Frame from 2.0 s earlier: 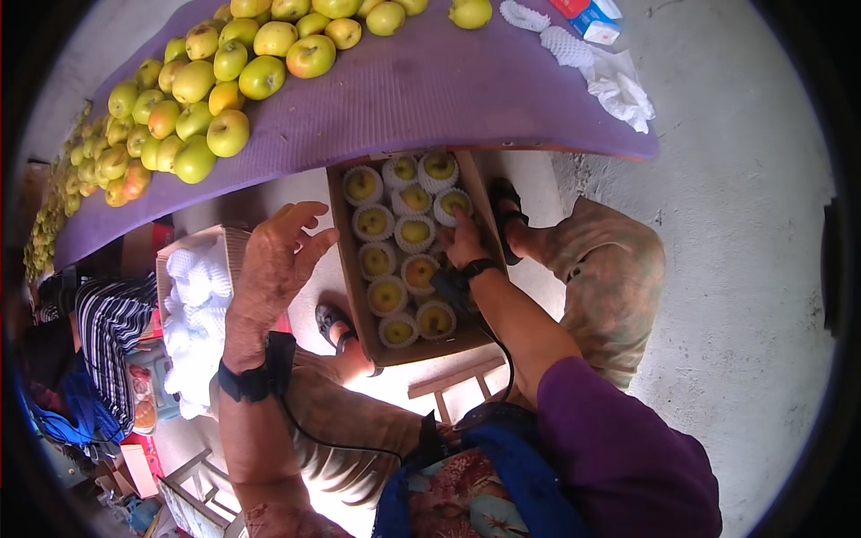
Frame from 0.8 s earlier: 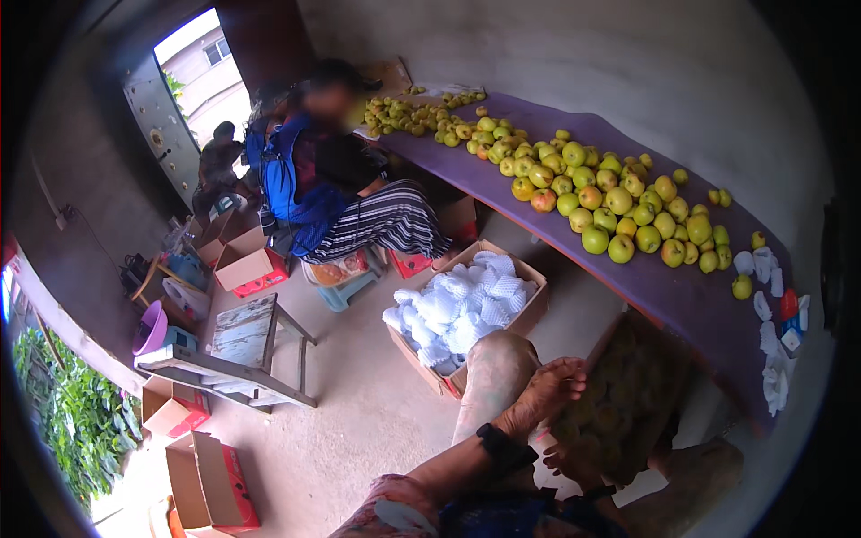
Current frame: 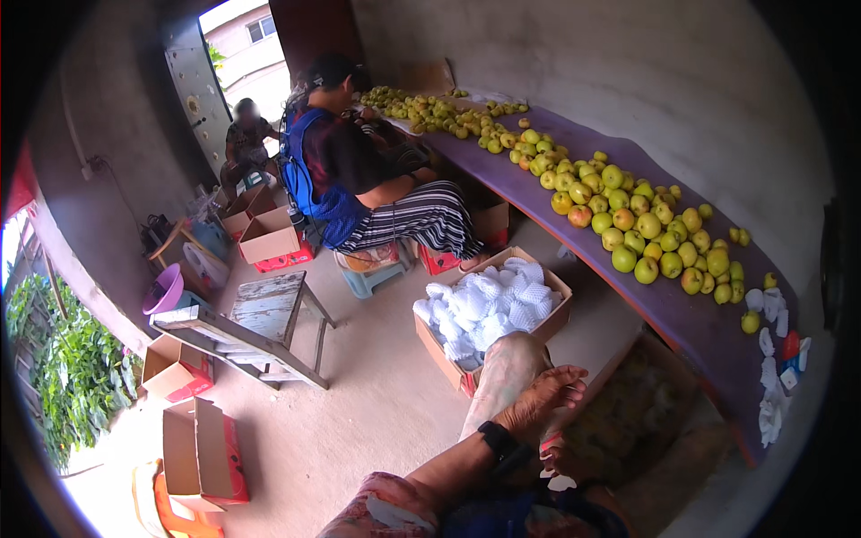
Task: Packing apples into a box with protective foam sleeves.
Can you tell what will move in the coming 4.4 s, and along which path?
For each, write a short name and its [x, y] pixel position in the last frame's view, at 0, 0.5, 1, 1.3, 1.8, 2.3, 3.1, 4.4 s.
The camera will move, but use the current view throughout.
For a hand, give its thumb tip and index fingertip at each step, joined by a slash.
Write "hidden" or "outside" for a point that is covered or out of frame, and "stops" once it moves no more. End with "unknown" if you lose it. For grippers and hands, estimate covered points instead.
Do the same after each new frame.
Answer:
left hand: [576, 371]/[586, 375] [594, 379]/[600, 384] [600, 404]/[602, 404] [595, 397]/[598, 400] stops
right hand: [540, 464]/[539, 460] [538, 475]/[543, 466] [535, 477]/[539, 466] [532, 475]/[534, 465] [529, 478]/[533, 467] [528, 479]/[531, 468] [529, 481]/[532, 470] [529, 479]/[532, 476]

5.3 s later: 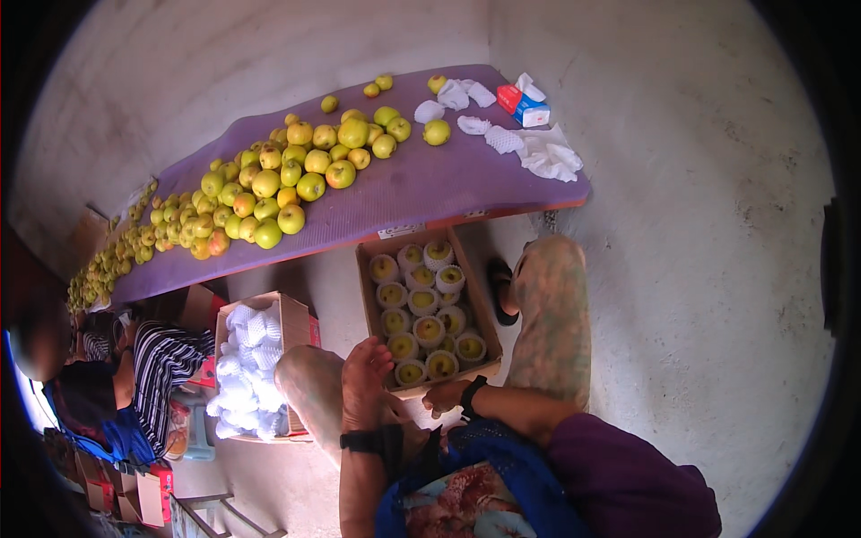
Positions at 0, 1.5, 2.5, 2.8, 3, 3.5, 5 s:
white foam net sleeve: [503, 139] [503, 139] [441, 162] [387, 188] [368, 200] [356, 205] [358, 213]
left hand: [366, 343]/[374, 339] [366, 224]/[375, 223] [382, 215]/[388, 218] [370, 205]/[360, 204] [362, 208]/[349, 206] [357, 214]/[343, 196] [344, 211]/[337, 208]
right hand: [436, 418]/[433, 411] [467, 170]/[472, 144] [463, 169]/[458, 160] [410, 199]/[401, 190] [387, 210]/[381, 202] [373, 210]/[364, 202] [440, 160]/[447, 135]

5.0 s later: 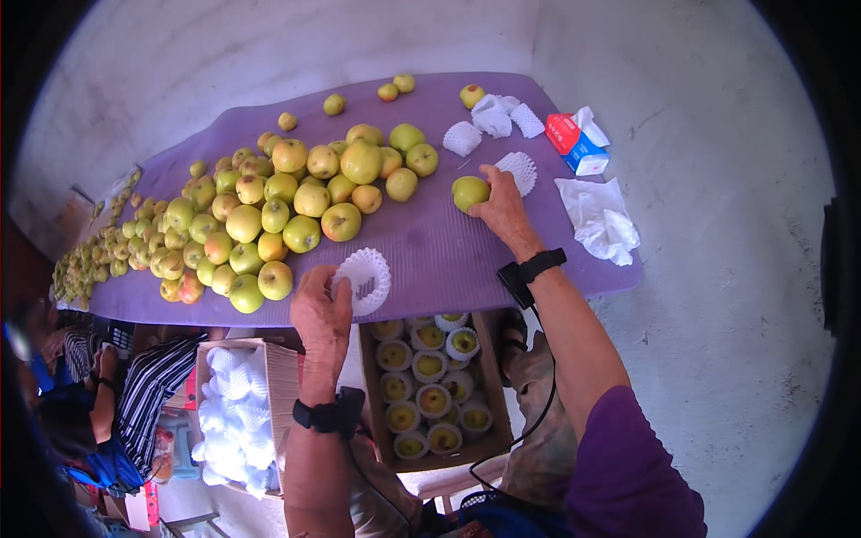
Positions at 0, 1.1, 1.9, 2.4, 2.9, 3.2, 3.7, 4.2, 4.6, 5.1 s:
green apple: [470, 194] [381, 246] [377, 275] [381, 279] [358, 276] [361, 280] stops
left hand: [344, 281]/[335, 273] [350, 275]/[337, 268] [347, 270]/[339, 271] [367, 277]/[355, 273] [353, 273]/[345, 248] [349, 276]/[343, 249] [354, 282]/[347, 257] [339, 276]/[338, 256] [330, 278]/[337, 274] [331, 281]/[336, 281]
right hand: [471, 207]/[483, 174] [389, 263]/[383, 218] [386, 296]/[381, 252] [393, 295]/[378, 255] [384, 270]/[379, 237] [390, 258]/[382, 254] [396, 255]/[385, 246] [369, 283]/[368, 249] [370, 284]/[368, 245] [371, 284]/[372, 239]

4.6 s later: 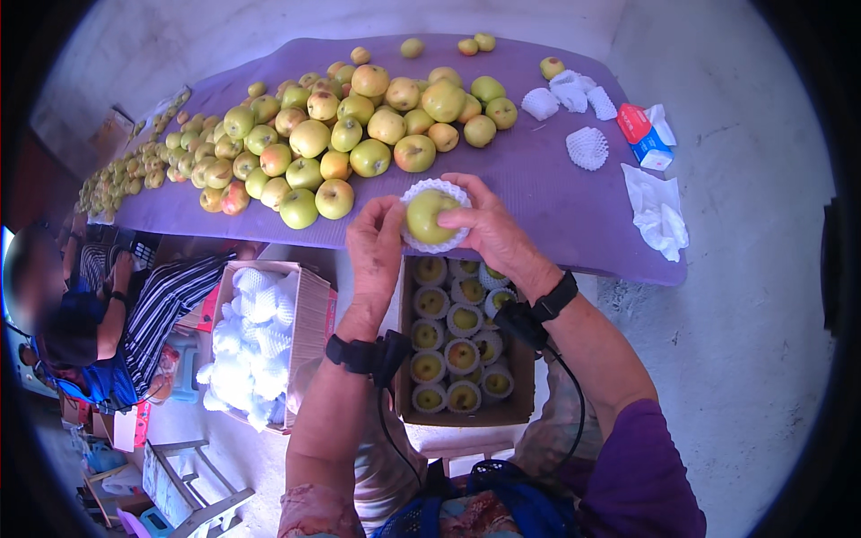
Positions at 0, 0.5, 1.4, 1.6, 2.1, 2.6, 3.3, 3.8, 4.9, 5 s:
green apple: [432, 217] [437, 213] [431, 234] [425, 228] [411, 218] [410, 216] [426, 220] [453, 261] [499, 341] [500, 341]
white foam net sleeve: [435, 217] [438, 212] [431, 233] [425, 228] [410, 216] [410, 215] [425, 221] [451, 262] [499, 341] [500, 341]
left hand: [397, 204]/[404, 203] [400, 206]/[403, 208] [435, 230]/[424, 205] [423, 223]/[422, 205] [410, 216]/[408, 195] [408, 215]/[403, 194] [420, 213]/[412, 191] [427, 225]/[412, 200] [441, 284]/[438, 256] [442, 286]/[439, 259]
right hand: [442, 215]/[442, 180] [444, 215]/[447, 174] [438, 229]/[435, 179] [437, 227]/[432, 184] [437, 220]/[434, 192] [445, 212]/[435, 198] [430, 222]/[430, 195] [460, 251]/[454, 234] [500, 335]/[503, 337] [499, 334]/[501, 336]

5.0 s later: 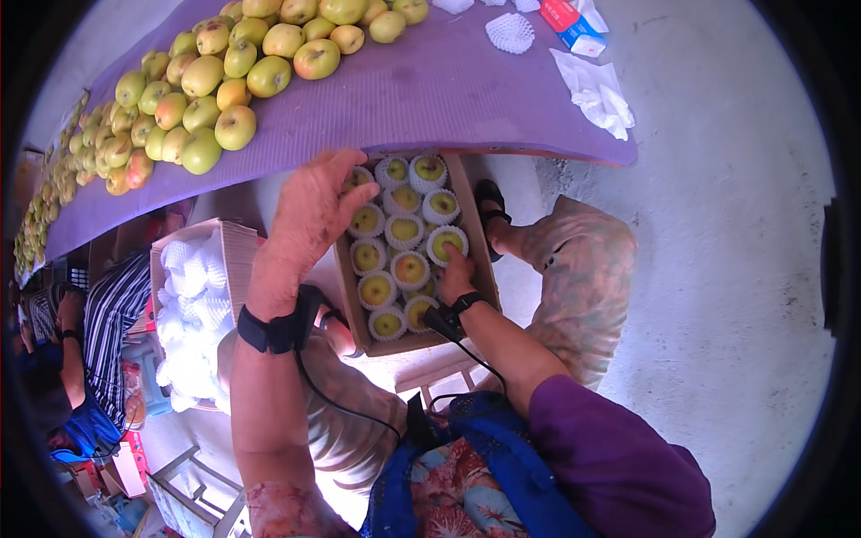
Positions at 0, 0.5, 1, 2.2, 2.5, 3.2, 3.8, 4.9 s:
left hand: [369, 189]/[359, 161] [371, 196]/[363, 169] [375, 204]/[369, 175] [377, 207]/[373, 180] [381, 205]/[373, 184] [392, 185]/[382, 159] [360, 173]/[352, 146] [371, 176]/[365, 150]
right hand: [444, 242]/[447, 244] [445, 240]/[444, 242] [443, 240]/[444, 244] [447, 239]/[445, 247] [446, 237]/[444, 245] [443, 252]/[440, 256] [426, 181]/[420, 171] [503, 71]/[499, 58]

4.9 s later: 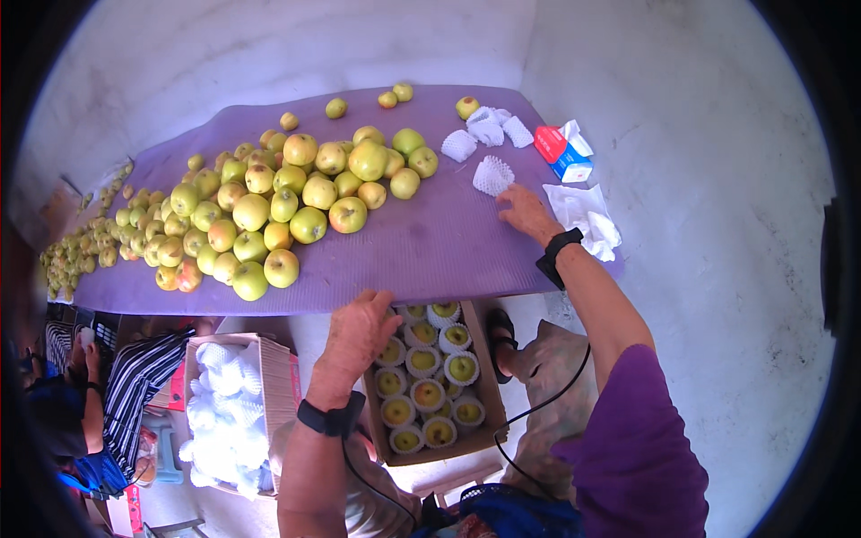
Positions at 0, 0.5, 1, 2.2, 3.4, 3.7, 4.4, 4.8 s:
white foam net sleeve: [494, 175] [500, 170] [446, 202] [349, 295] [356, 315] [346, 319] [327, 306] [349, 291]
yellow-green apple with red blush: [347, 214] [347, 214] [347, 214] [347, 214] [347, 214] [347, 214] [363, 221] [397, 233]
left hand: [394, 321]/[389, 300] [398, 320]/[392, 301] [380, 286]/[366, 270] [331, 289]/[324, 275] [343, 302]/[339, 286] [339, 303]/[331, 290] [326, 289]/[315, 281] [339, 277]/[328, 271]
right hand: [504, 211]/[501, 197] [482, 211]/[482, 199] [458, 204]/[454, 193] [381, 281]/[377, 273] [369, 283]/[367, 270] [357, 228]/[351, 193] [367, 237]/[369, 200] [419, 222]/[393, 222]

